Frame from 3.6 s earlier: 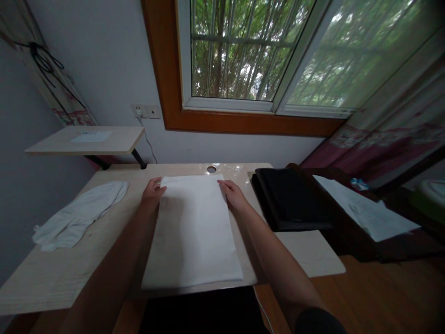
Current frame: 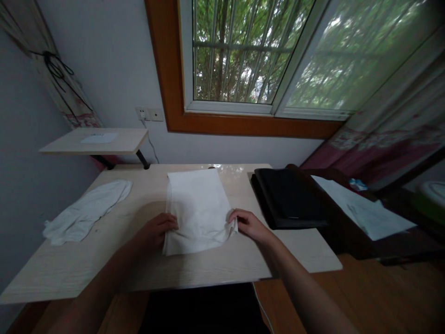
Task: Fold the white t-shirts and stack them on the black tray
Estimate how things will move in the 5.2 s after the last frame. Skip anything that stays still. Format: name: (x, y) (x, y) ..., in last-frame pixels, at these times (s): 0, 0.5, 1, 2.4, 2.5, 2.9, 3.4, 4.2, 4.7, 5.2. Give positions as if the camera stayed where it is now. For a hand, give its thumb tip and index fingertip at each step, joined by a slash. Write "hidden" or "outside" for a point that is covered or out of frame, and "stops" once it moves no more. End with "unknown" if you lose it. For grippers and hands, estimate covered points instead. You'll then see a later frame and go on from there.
folded white t-shirt: (199, 212) (199, 215) (197, 218) (196, 220) (197, 221) (197, 231) stops
left hand: (168, 230)/(178, 229) (161, 237)/(170, 242) (175, 214)/(183, 209) (174, 209)/(179, 202) (174, 211)/(179, 204) (171, 219)/(178, 213) (186, 195)/(189, 184) (177, 194)/(176, 184) (162, 208)/(166, 197) (158, 236)/(166, 218)
right hand: (233, 224)/(230, 224) (237, 231)/(235, 234) (216, 207)/(209, 201) (217, 212)/(217, 200) (217, 214)/(217, 201) (218, 223)/(218, 210) (196, 196)/(195, 185) (216, 190)/(218, 180) (226, 199)/(223, 190) (231, 224)/(225, 209)

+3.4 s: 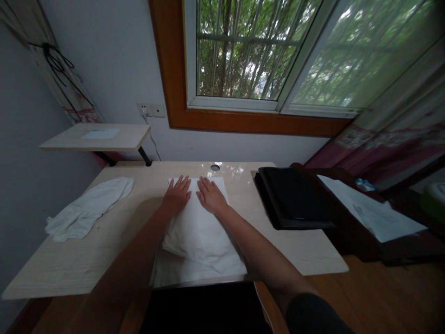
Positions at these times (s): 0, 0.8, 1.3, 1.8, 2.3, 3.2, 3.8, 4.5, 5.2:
folded white t-shirt: (198, 229) (198, 229) (198, 229) (198, 229) (198, 227) (195, 214) (196, 219) (196, 222) (196, 223)
left hand: (189, 193)/(192, 181) (179, 191)/(178, 181) (164, 206)/(168, 195) (160, 234)/(169, 216) (165, 234)/(176, 230) (171, 214)/(163, 205) (169, 224)/(162, 207) (168, 221)/(162, 207) (165, 211)/(159, 198)
right hand: (199, 194)/(198, 183) (219, 188)/(221, 178) (229, 198)/(226, 188) (234, 223)/(228, 207) (229, 245)/(223, 237) (222, 207)/(225, 206) (224, 215)/(220, 215) (225, 214)/(223, 214) (226, 202)/(226, 204)

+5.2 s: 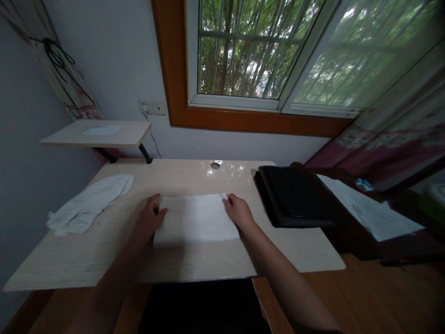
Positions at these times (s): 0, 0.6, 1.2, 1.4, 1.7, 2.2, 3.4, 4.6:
left hand: (165, 208)/(159, 194) (193, 214)/(195, 202) (178, 209)/(177, 197) (170, 206)/(171, 196) (163, 205)/(165, 195) (161, 203)/(164, 195) (162, 204)/(161, 195) (165, 202)/(161, 191)
right hand: (226, 200)/(226, 202) (197, 213)/(194, 201) (214, 206)/(216, 193) (223, 206)/(221, 194) (229, 207)/(226, 196) (229, 206)/(226, 196) (230, 206)/(225, 200) (228, 206)/(228, 210)

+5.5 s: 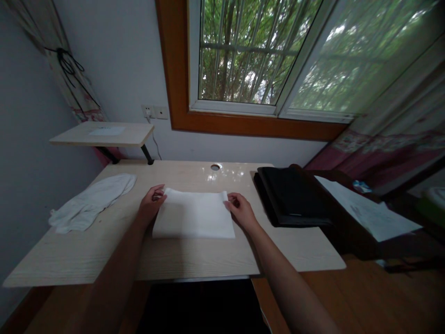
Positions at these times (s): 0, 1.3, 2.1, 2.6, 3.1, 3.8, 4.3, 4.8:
left hand: (167, 196)/(164, 186) (169, 194)/(168, 196) (168, 193)/(165, 188) (169, 192)/(165, 187) (169, 194)/(173, 185) (181, 203)/(178, 192) (176, 212)/(179, 199) (177, 235)/(177, 214)
right hand: (227, 203)/(228, 197) (224, 201)/(222, 193) (228, 194)/(228, 191) (227, 192)/(229, 188) (226, 194)/(222, 188) (209, 203)/(212, 191) (213, 210)/(214, 195) (209, 240)/(209, 215)

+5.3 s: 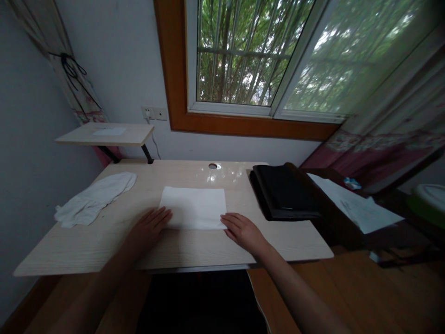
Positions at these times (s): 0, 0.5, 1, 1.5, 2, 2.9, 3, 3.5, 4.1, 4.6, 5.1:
left hand: (160, 228)/(172, 217) (160, 225)/(172, 216) (159, 226)/(170, 216) (159, 211)/(159, 203) (167, 194)/(166, 191) (180, 204)/(179, 192) (176, 203)/(175, 192) (168, 204)/(168, 193) (169, 204)/(170, 194) (168, 205)/(170, 194) (162, 207)/(166, 193)
right hand: (227, 229)/(219, 221) (232, 229)/(222, 220) (227, 228)/(221, 222) (238, 201)/(235, 202) (226, 188)/(225, 189) (215, 200)/(217, 189) (219, 200)/(221, 190) (210, 198)/(209, 186) (198, 207)/(201, 194) (228, 204)/(229, 193) (220, 227)/(215, 217)

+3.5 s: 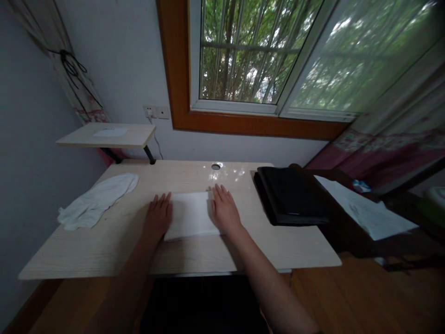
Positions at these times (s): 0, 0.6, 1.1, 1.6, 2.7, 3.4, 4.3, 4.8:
folded white t-shirt: (199, 214) (199, 214) (199, 214) (203, 214) (207, 204) (212, 212) stops
left hand: (171, 207)/(170, 195) (172, 207)/(172, 196) (171, 208)/(173, 196) (164, 209)/(168, 195) (172, 217)/(185, 209) (185, 235)/(198, 234) unknown
right hand: (213, 201)/(212, 188) (201, 211)/(205, 196) (232, 208)/(233, 196) (223, 232)/(219, 222) (232, 197)/(228, 189) (231, 209)/(229, 198) (230, 212)/(226, 201) (229, 214)/(226, 203)

